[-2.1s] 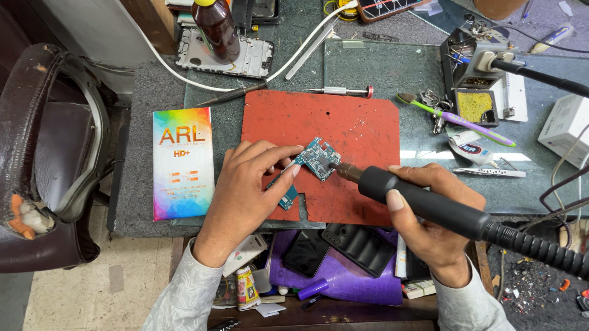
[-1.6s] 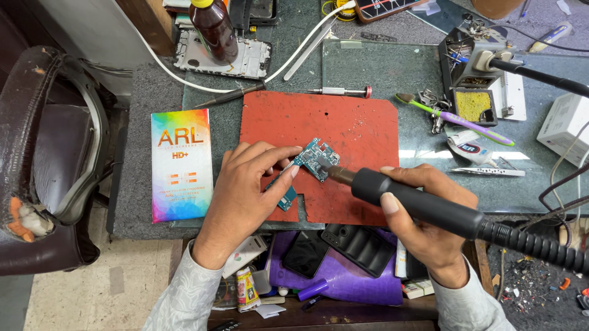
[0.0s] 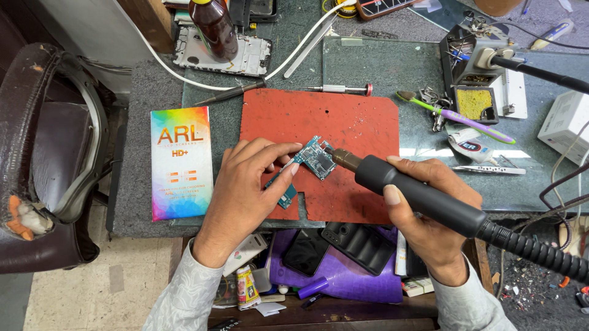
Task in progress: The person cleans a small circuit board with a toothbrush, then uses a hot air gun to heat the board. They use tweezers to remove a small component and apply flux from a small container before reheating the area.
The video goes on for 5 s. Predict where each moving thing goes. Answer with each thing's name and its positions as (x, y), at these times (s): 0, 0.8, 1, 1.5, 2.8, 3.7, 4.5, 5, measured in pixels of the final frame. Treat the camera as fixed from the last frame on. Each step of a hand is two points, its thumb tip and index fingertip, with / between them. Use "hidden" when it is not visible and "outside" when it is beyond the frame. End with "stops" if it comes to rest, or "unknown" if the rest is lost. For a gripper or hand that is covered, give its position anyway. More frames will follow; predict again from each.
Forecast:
black hot air gun: (416, 193) (416, 195) (416, 195) (406, 196) (418, 197) (431, 201) (426, 195) (420, 195)
right hand: (389, 189)/(397, 165) (390, 189)/(397, 165) (390, 189)/(398, 165) (382, 191)/(390, 164) (393, 191)/(400, 168) (403, 190)/(410, 173) (399, 186)/(407, 170) (394, 188)/(401, 171)

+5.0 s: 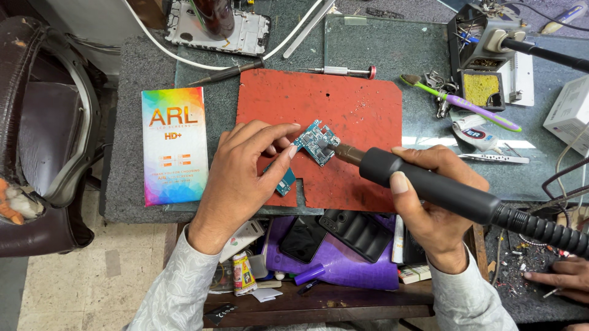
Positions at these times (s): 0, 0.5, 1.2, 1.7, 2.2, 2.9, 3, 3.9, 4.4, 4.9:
black hot air gun: (423, 183) (414, 185) (417, 181) (411, 180) (419, 181) (424, 181) (424, 183) (418, 189) (409, 185) (404, 183)
right hand: (397, 175)/(405, 158) (388, 180)/(397, 160) (393, 174)/(398, 151) (387, 174)/(395, 150) (394, 174)/(400, 151) (399, 172)/(409, 155) (399, 172)/(410, 156) (392, 181)/(400, 157) (384, 177)/(390, 155) (380, 177)/(387, 153)

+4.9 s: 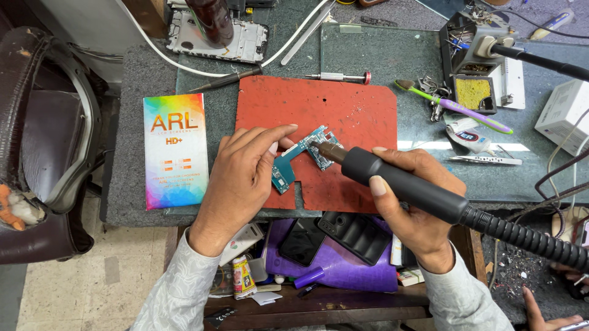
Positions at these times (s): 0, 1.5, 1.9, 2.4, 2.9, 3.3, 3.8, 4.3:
black hot air gun: (399, 183) (423, 182) (412, 178) (413, 184) (421, 180) (423, 188) (420, 187) (434, 178)
left hand: (273, 149)/(292, 127) (274, 147)/(291, 127) (276, 146)/(291, 129) (280, 144)/(292, 126) (381, 270)/(380, 246) (431, 297)/(427, 271) (454, 323)/(444, 297) (440, 283)/(426, 270)
right hand: (376, 178)/(382, 154) (400, 171)/(407, 156) (390, 171)/(396, 152) (390, 174)/(396, 156) (399, 174)/(403, 156) (400, 181)/(403, 161) (400, 180)/(402, 162) (408, 183)/(421, 146)

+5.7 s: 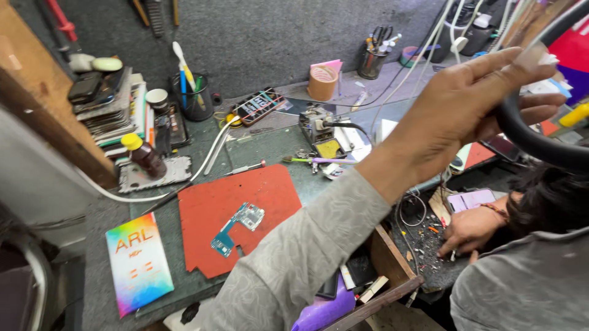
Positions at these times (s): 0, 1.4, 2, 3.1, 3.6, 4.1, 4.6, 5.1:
small teal circuit board: (239, 221) (253, 202) (248, 192) stops
left hand: (509, 59)/(527, 66) (230, 234)/(229, 221) (258, 219)/(252, 202) (255, 212)/(243, 186) stops
right hand: (462, 257)/(440, 257) (441, 238)/(428, 236) (458, 243)/(440, 249) (352, 235)/(364, 230) (351, 239)/(362, 232) (366, 236)/(373, 215) (370, 232)/(374, 222) (362, 233)/(366, 227)

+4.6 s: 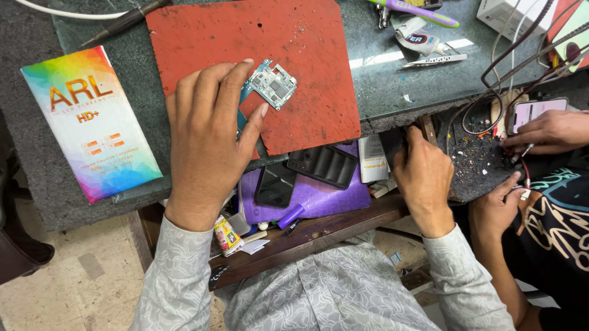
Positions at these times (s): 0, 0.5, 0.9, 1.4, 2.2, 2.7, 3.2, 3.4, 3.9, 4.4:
small teal circuit board: (263, 88) (264, 86) (264, 89) (268, 99) (269, 104) (266, 107) (268, 110) (270, 107) (271, 112) (271, 112)
silver screwdriver with red cap: outside outside outside outside outside (436, 44) (344, 87) (335, 100) (321, 98) (320, 98)
left hand: (266, 111)/(249, 65) (266, 111)/(249, 62) (255, 98)/(250, 63) (248, 97)/(259, 66) (287, 123)/(261, 70) (283, 121)/(255, 75) (279, 121)/(255, 67) (279, 116)/(255, 64) (273, 111)/(251, 62) (272, 111)/(250, 63)
right hand: (400, 150)/(410, 139) (390, 149)/(399, 143) (394, 131)/(397, 132) (369, 32)/(362, 14) outside (416, 28)/(417, 30) (324, 89)/(325, 78) (309, 98)/(315, 87) (291, 97)/(301, 85) (289, 96)/(300, 85)

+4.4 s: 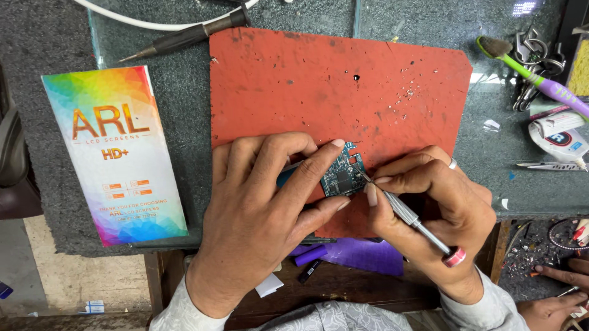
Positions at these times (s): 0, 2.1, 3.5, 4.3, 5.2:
small teal circuit board: (334, 172) (337, 173) (319, 183) (325, 188) (342, 169)
silver screwdriver with red cap: (411, 220) hidden outside outside hidden
long steel tweezers: (365, 15) (365, 15) outside outside (422, 260)
pointed steel tweezers with holes: (557, 165) hidden outside (569, 195) (569, 195)
left hand: (341, 206)/(336, 144) (350, 236)/(345, 178) outside (338, 275)/(308, 216) (340, 217)/(332, 165)
right hand: (369, 187)/(390, 184) outside (575, 197)/outside (486, 239)/(468, 199) (377, 211)/(394, 201)

